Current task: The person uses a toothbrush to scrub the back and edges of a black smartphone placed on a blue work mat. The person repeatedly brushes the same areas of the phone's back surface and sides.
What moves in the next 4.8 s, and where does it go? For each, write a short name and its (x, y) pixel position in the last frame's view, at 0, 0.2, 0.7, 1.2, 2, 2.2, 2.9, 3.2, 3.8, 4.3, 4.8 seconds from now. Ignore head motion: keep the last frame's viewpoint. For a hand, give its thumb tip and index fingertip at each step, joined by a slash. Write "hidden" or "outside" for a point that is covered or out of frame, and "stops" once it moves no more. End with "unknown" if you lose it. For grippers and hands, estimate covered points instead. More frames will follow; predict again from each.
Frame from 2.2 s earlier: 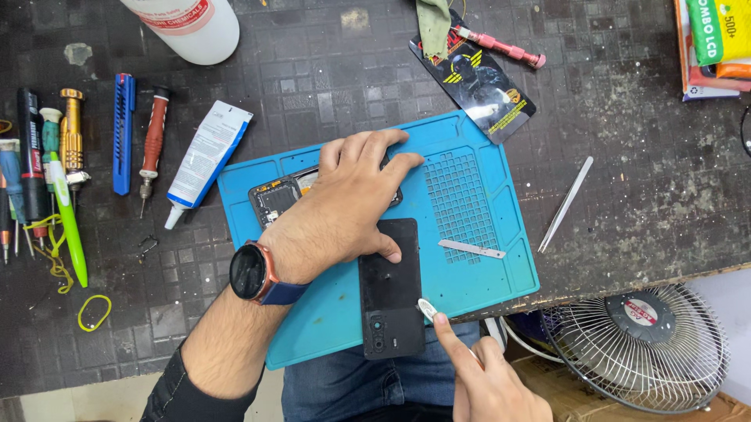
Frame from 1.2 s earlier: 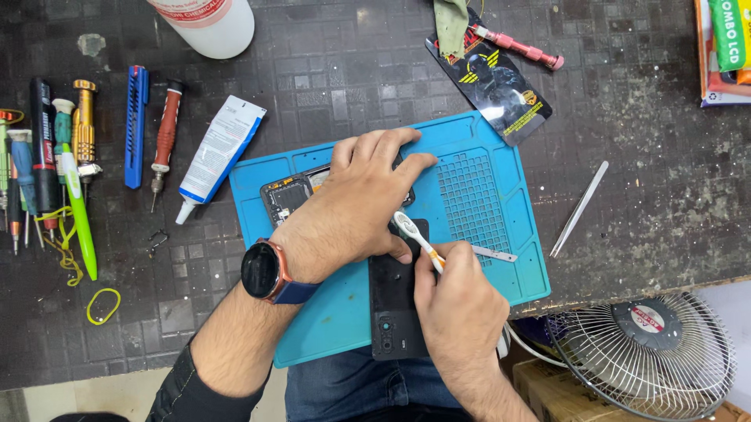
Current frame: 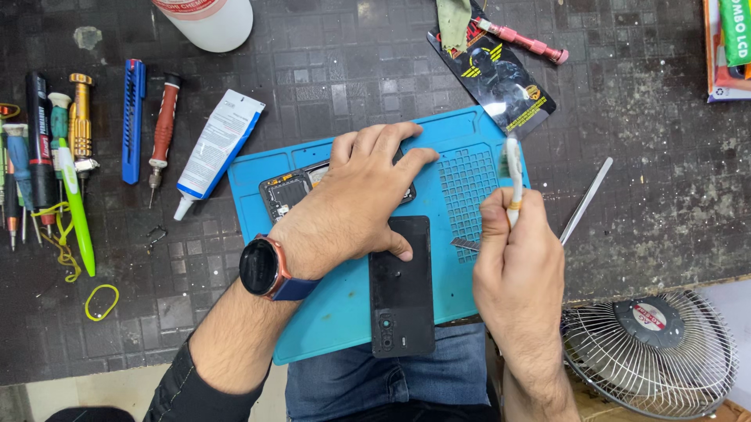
white and orange toothbrush: (514, 209) (568, 206) (448, 263) (437, 255) (501, 236) (490, 244) (441, 261) (459, 248) (460, 270) (443, 260) (442, 254)
right hand: (494, 199)/(494, 212) (540, 193)/(529, 202) (431, 260)/(433, 243) (421, 257)/(439, 254) (483, 218)/(491, 215) (460, 233)/(470, 222) (430, 248)/(440, 240) (449, 237)/(455, 228) (429, 258)/(440, 245) (421, 256)/(439, 254) (429, 253)/(444, 243)

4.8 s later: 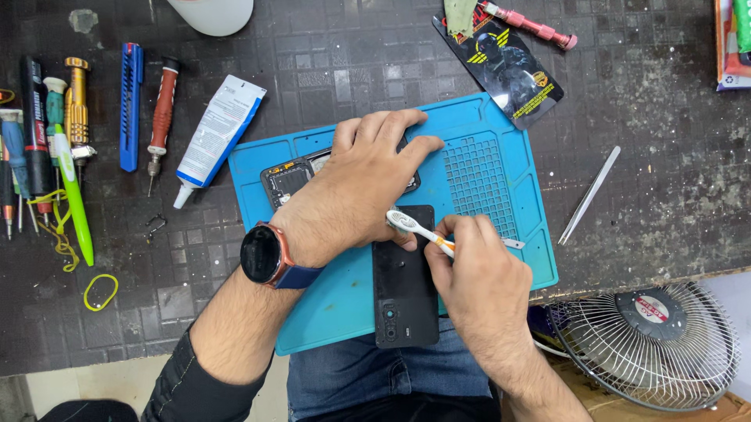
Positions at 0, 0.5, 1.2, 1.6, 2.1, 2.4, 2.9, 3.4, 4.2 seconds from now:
white and orange toothbrush: (444, 244) (493, 213) (511, 260) (475, 290) (475, 292) (470, 281) (474, 285) (471, 276) (478, 268)
right hand: (431, 243)/(446, 233) (476, 206)/(491, 199) (508, 286)/(515, 231) (475, 312)/(445, 255) (475, 319)/(441, 242) (473, 320)/(444, 244) (480, 319)/(443, 239) (478, 319)/(444, 236) (481, 295)/(445, 225)

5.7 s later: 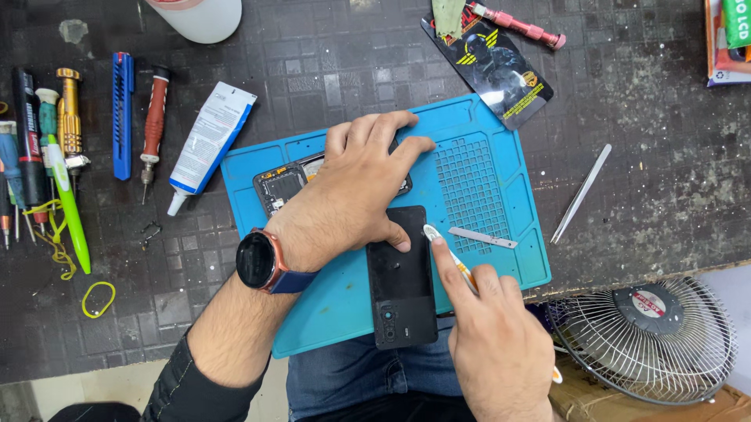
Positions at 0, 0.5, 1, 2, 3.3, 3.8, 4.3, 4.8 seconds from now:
white and orange toothbrush: (465, 273) (466, 270) (465, 263) (461, 279) (454, 288) (463, 267) (459, 251) (453, 309)
right hand: (469, 311)/(436, 230) (471, 308)/(437, 231) (468, 300)/(444, 229) (466, 311)/(441, 231) (456, 323)/(428, 244) (463, 300)/(440, 225) (460, 292)/(441, 223) (432, 335)/(456, 280)

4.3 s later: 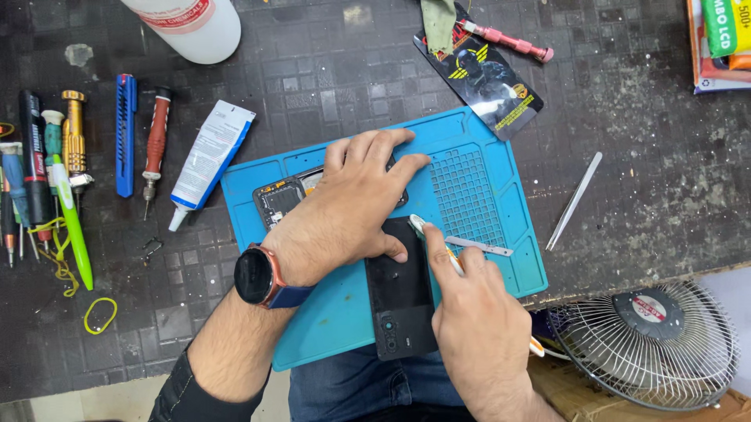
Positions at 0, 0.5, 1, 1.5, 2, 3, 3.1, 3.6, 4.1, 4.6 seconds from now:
white and orange toothbrush: (453, 259) (450, 317) (450, 356) (589, 266) (573, 249) (562, 251) (560, 251) (559, 248) (549, 240) (542, 240)
black smartphone back panel: (400, 288) (402, 289) (404, 290) (499, 260) (491, 246) (487, 252) (486, 252) (485, 251) (480, 254) (471, 252)
left hand: (397, 261)/(423, 159) (401, 265)/(425, 162) (401, 266)/(425, 165) (450, 249)/(450, 241) (438, 217)/(432, 203) (427, 197)/(412, 195) (426, 201)/(414, 196) (427, 233)/(422, 226) (410, 226)/(409, 222) (427, 221)/(420, 218)
right hand: (456, 299)/(435, 232) (431, 343)/(453, 287) (422, 351)/(444, 342) (567, 247)/(572, 243) (558, 232)/(561, 223) (552, 235)/(554, 226) (552, 237)/(556, 223) (547, 233)/(551, 225) (541, 231)/(541, 218) (532, 232)/(531, 218)

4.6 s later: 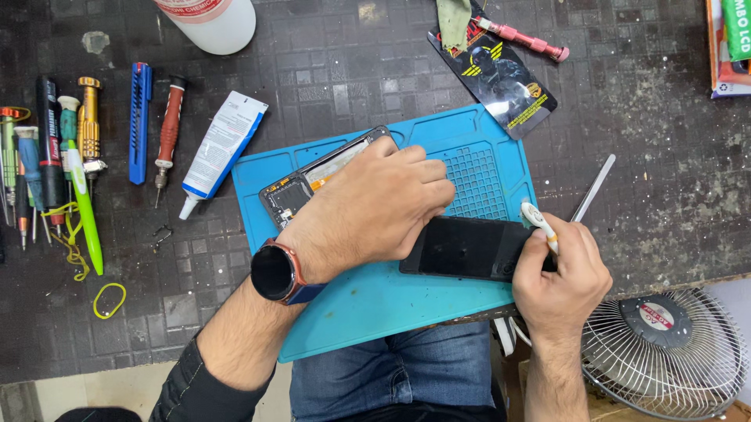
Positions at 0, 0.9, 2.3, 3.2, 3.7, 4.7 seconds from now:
white and orange toothbrush: (552, 239) (547, 236) (546, 237) (546, 237) (560, 242) (573, 259)
left hand: (435, 215)/(428, 211) (425, 230)/(413, 210) (416, 218)/(407, 216) (418, 216)/(395, 218) (419, 230)/(408, 217) (422, 205)/(417, 200)
right hand: (541, 230)/(541, 216) (539, 231)/(540, 216) (538, 231)/(537, 222) (537, 233)/(536, 222) (549, 232)/(546, 218) (561, 244)/(554, 242)

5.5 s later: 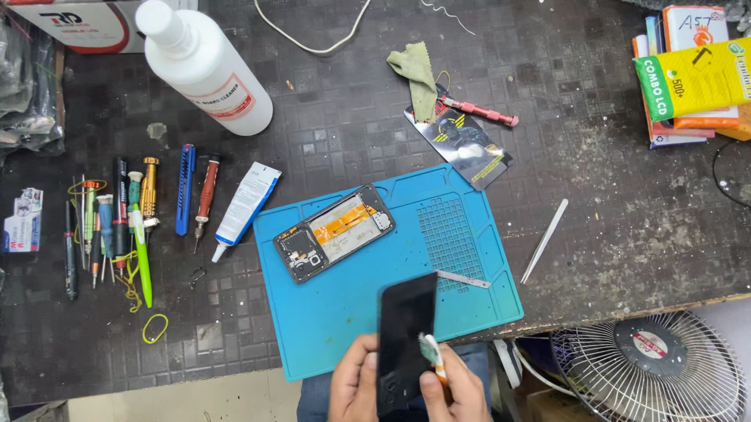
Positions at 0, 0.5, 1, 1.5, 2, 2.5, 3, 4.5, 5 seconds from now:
white and orange toothbrush: (441, 373) (500, 298) (513, 298) (480, 333) (457, 308) (456, 315) (460, 330) (414, 299) (431, 301)
black smartphone back panel: (406, 342) (353, 333) (389, 345) (387, 292) (385, 286) (384, 287) (382, 292) (305, 307) (305, 307)
flat metal blade: (462, 279) (460, 292) (508, 258) (550, 228) stops
left hand: (374, 347)/(396, 340) (345, 349)/(342, 317) (381, 345)/(375, 318) (402, 310)/(398, 275) (403, 307)/(399, 276) (402, 306)/(397, 276) (402, 309)/(399, 280) outside outside/(388, 421)
right hand: (427, 369)/(428, 342) (477, 300)/(486, 283) (494, 300)/(502, 296) (484, 363)/(466, 304) (461, 338)/(434, 281) (463, 346)/(434, 285) (470, 369)/(434, 295) (417, 323)/(393, 272) (440, 327)/(417, 276)

